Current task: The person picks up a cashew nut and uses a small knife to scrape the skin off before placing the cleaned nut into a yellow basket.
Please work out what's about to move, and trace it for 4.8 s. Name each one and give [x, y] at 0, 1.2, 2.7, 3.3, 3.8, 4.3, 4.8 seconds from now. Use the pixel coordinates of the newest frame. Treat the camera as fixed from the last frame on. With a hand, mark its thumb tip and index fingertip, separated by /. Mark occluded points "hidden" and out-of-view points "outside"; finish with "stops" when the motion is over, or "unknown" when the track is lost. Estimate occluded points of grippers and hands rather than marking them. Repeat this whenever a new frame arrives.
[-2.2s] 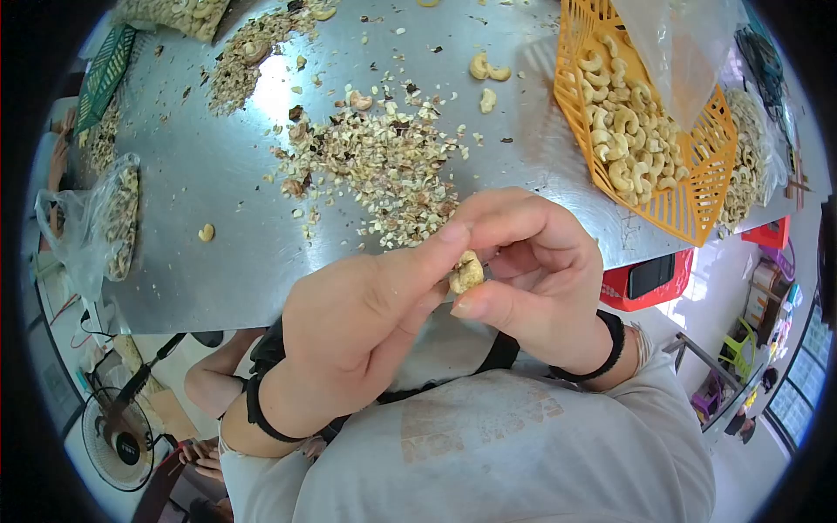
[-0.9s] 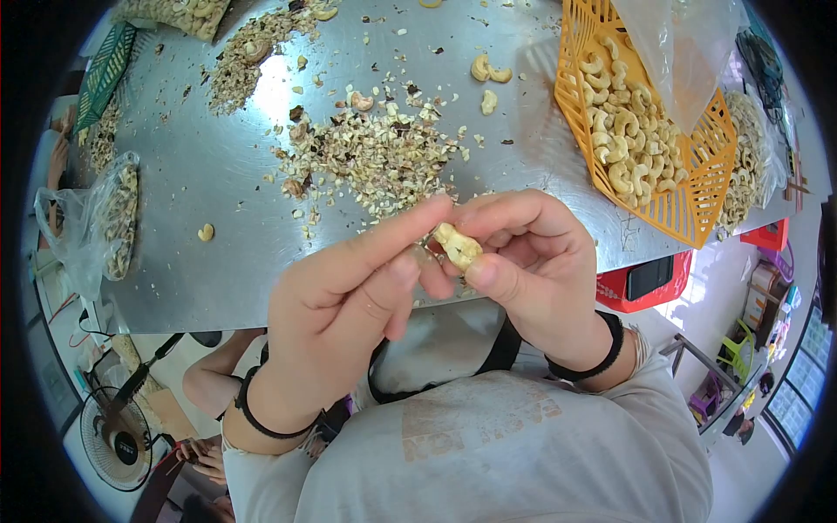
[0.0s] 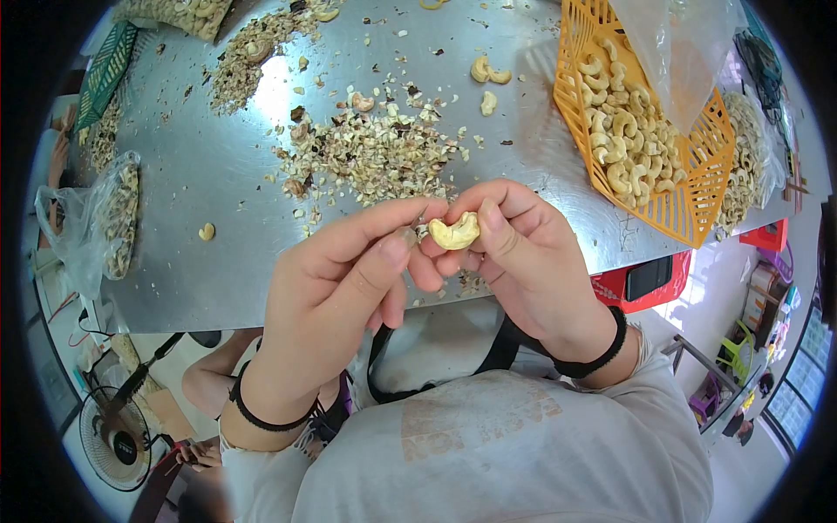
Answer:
small peeling knife: [420, 233] [410, 240] [289, 273] [317, 249] [249, 225] [194, 93] hidden
whole pale peeled cashew: [454, 234] [511, 224] hidden hidden hidden hidden hidden
small split cashew piece: [207, 231] [207, 231] [354, 290] [757, 188] hidden hidden hidden
left hand: [401, 246]/[430, 206] [393, 256]/[431, 223] [328, 293]/[342, 278] [363, 255]/[362, 233] [284, 217]/[296, 204] [209, 96]/[209, 90] [254, 49]/[246, 44]
right hand: [489, 202]/[455, 212] [543, 237]/[521, 209] [411, 301]/[400, 257] [748, 203]/[754, 186] [766, 192]/[766, 180] [727, 193]/[725, 174] [677, 219]/[680, 207]

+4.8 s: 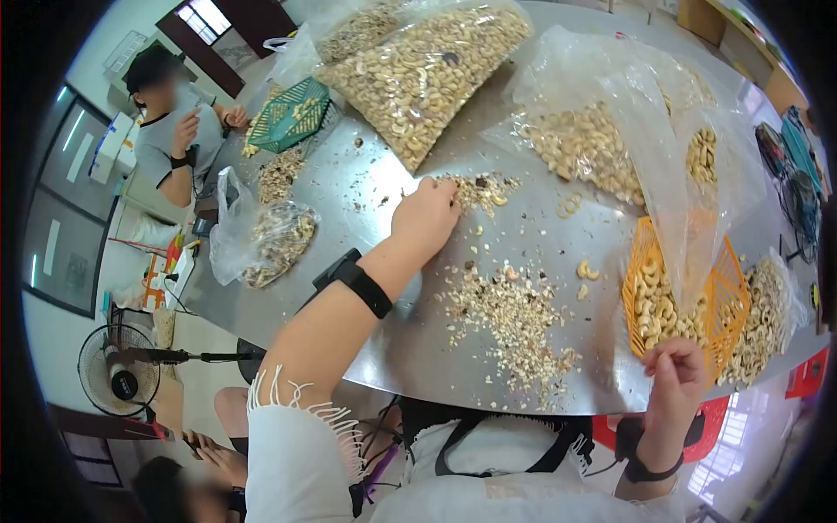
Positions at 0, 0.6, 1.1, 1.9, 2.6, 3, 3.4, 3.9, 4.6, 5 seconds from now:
small peeling knife: hidden hidden [480, 263] [515, 340] [510, 343] [512, 346] [515, 344] [512, 343] hidden hidden
left hand: [456, 208]/[449, 199] [451, 221]/[444, 217] [496, 270]/[496, 270] [534, 355]/[538, 343] [535, 363]/[538, 346] [536, 351]/[535, 336] [536, 357]/[540, 336] [529, 357]/[533, 336] [530, 361]/[539, 343] [526, 358]/[528, 342]
right hand: [661, 356]/[665, 351] [566, 374]/[567, 360] [547, 370]/[547, 358] [541, 363]/[548, 345] [546, 371]/[549, 355] [535, 381]/[537, 346] [533, 382]/[538, 344] [532, 377]/[537, 343] stops

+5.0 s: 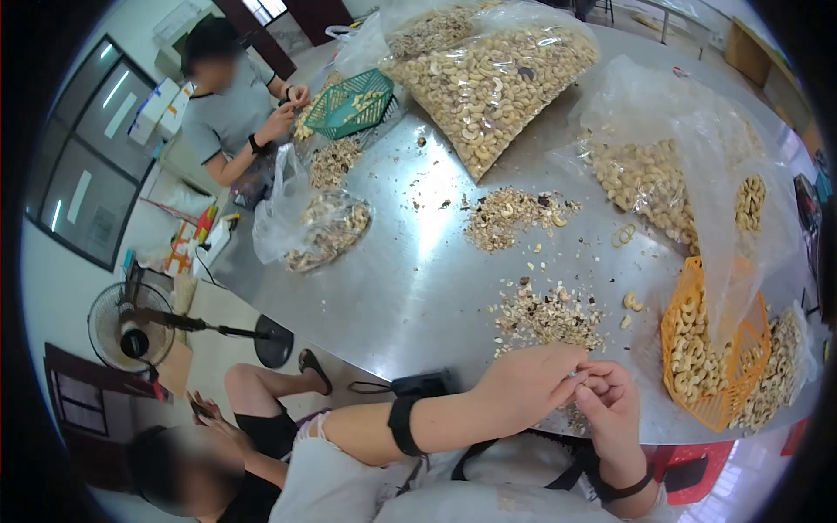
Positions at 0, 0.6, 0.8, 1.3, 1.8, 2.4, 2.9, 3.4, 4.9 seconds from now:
small peeling knife: hidden [566, 368] [564, 367] [565, 352] [582, 387] [579, 398] [577, 401] hidden [574, 398]
left hand: [578, 378]/[582, 363] [578, 372]/[580, 357] [577, 372]/[577, 356] [572, 360]/[575, 339] [574, 394]/[596, 360] [573, 405]/[596, 378] [565, 407]/[593, 384] [567, 397]/[589, 377] [567, 411]/[592, 370]
right hand: [581, 391]/[584, 364] [580, 389]/[579, 373] [581, 388]/[579, 372] [583, 390]/[584, 368] [592, 394]/[600, 367] [591, 402]/[603, 376] [584, 405]/[599, 381] [588, 399]/[600, 374] [588, 411]/[603, 376]

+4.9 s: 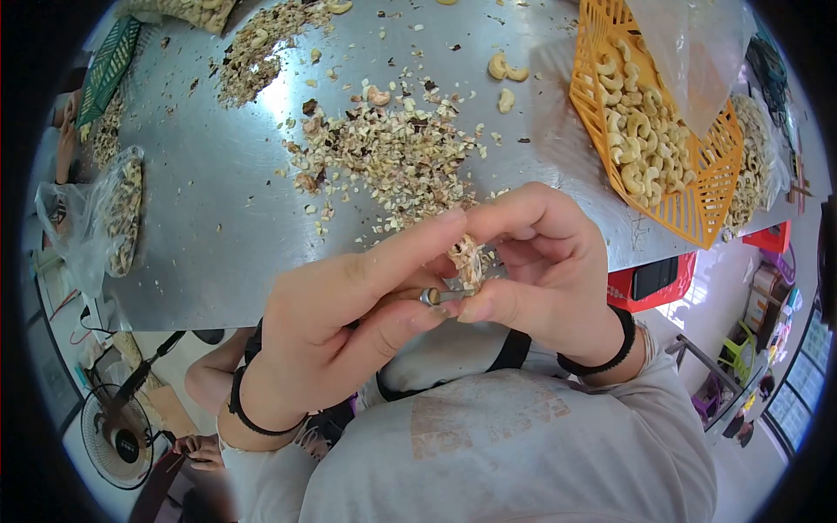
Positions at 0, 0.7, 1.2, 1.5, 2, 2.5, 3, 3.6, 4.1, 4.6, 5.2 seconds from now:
small peeling knife: [430, 297] [428, 285] [424, 274] [422, 269] [418, 259] hidden hidden [418, 257] [412, 256] [405, 255] [434, 278]
cashew with patchy brown skin: [467, 263] [462, 266] [452, 255] [452, 245] [453, 237] [444, 245] [449, 245] [445, 245] [439, 252] [455, 246] [465, 245]
left hand: [432, 323]/[446, 224] [431, 301]/[448, 214] [408, 267]/[438, 219] [424, 266]/[445, 218] [416, 278]/[427, 210] [390, 258]/[424, 212] [400, 259]/[430, 215] [408, 270]/[434, 208] [404, 264]/[432, 214] [397, 276]/[414, 216] [422, 295]/[449, 232]
right hand: [471, 320]/[475, 233] [457, 319]/[467, 238] [434, 297]/[460, 236] [438, 290]/[458, 226] [452, 281]/[455, 214] [438, 288]/[447, 223] [444, 283]/[454, 227] [447, 286]/[452, 225] [439, 296]/[443, 227] [471, 231]/[449, 209] [483, 235]/[467, 202]

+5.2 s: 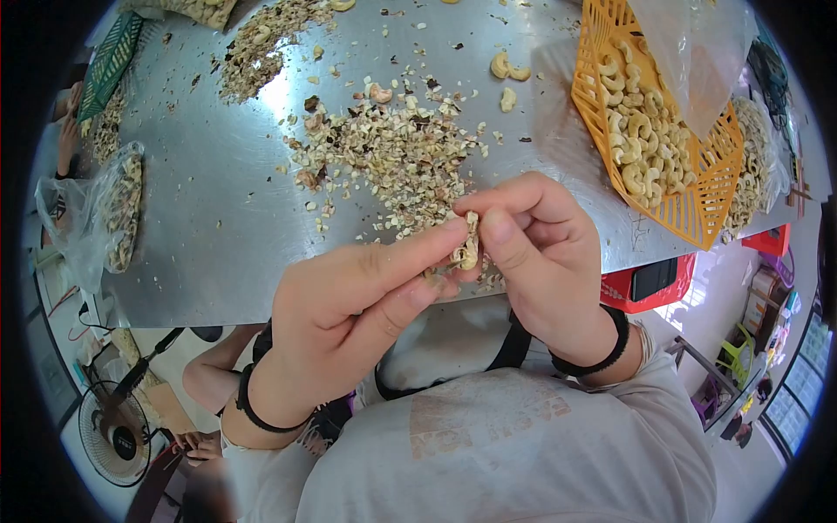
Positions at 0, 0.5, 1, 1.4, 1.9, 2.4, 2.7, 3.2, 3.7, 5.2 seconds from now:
small peeling knife: [435, 275] [428, 266] [420, 258] [425, 273] [425, 278] hidden hidden hidden [434, 263] [431, 263]
cashew with patchy brown skin: [467, 242] [469, 235] [467, 239] [462, 243] [462, 251] [461, 246] [455, 240] [456, 243] [469, 220] [463, 234]
left hand: [423, 292]/[451, 229] [423, 283]/[456, 229] [412, 280]/[435, 213] [417, 292]/[437, 211] [435, 302]/[436, 205] [412, 270]/[453, 215] [415, 275]/[442, 214] [410, 265]/[442, 213] [431, 281]/[448, 201] [427, 282]/[447, 203]
right hand: [485, 232]/[470, 199] [453, 280]/[472, 208] [459, 282]/[466, 199] [465, 287]/[464, 213] [464, 294]/[458, 219] [451, 279]/[457, 218] [460, 272]/[455, 208] [463, 276]/[454, 215] [484, 239]/[464, 179] [480, 264]/[464, 198]

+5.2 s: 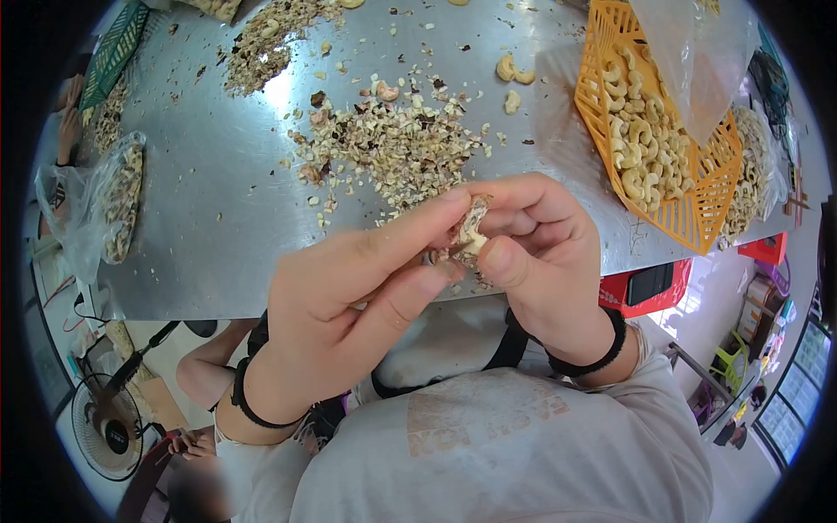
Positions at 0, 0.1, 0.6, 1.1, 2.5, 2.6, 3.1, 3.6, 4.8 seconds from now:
cashew with patchy brown skin: [471, 230] [471, 230] [466, 236] [465, 230] [455, 247] [456, 244] [463, 267] [457, 268] [458, 258]
left hand: [433, 277]/[456, 199] [431, 278]/[453, 197] [417, 260]/[448, 206] [422, 275]/[448, 204] [418, 278]/[443, 219] [416, 275]/[441, 217] [424, 288]/[461, 222] [416, 281]/[454, 224] [420, 274]/[457, 211]
right hand: [486, 259]/[472, 194] [484, 254]/[470, 195] [470, 267]/[467, 204] [479, 256]/[461, 190] [472, 272]/[451, 221] [471, 267]/[450, 216] [476, 280]/[459, 232] [464, 295]/[457, 235] [465, 289]/[458, 231]

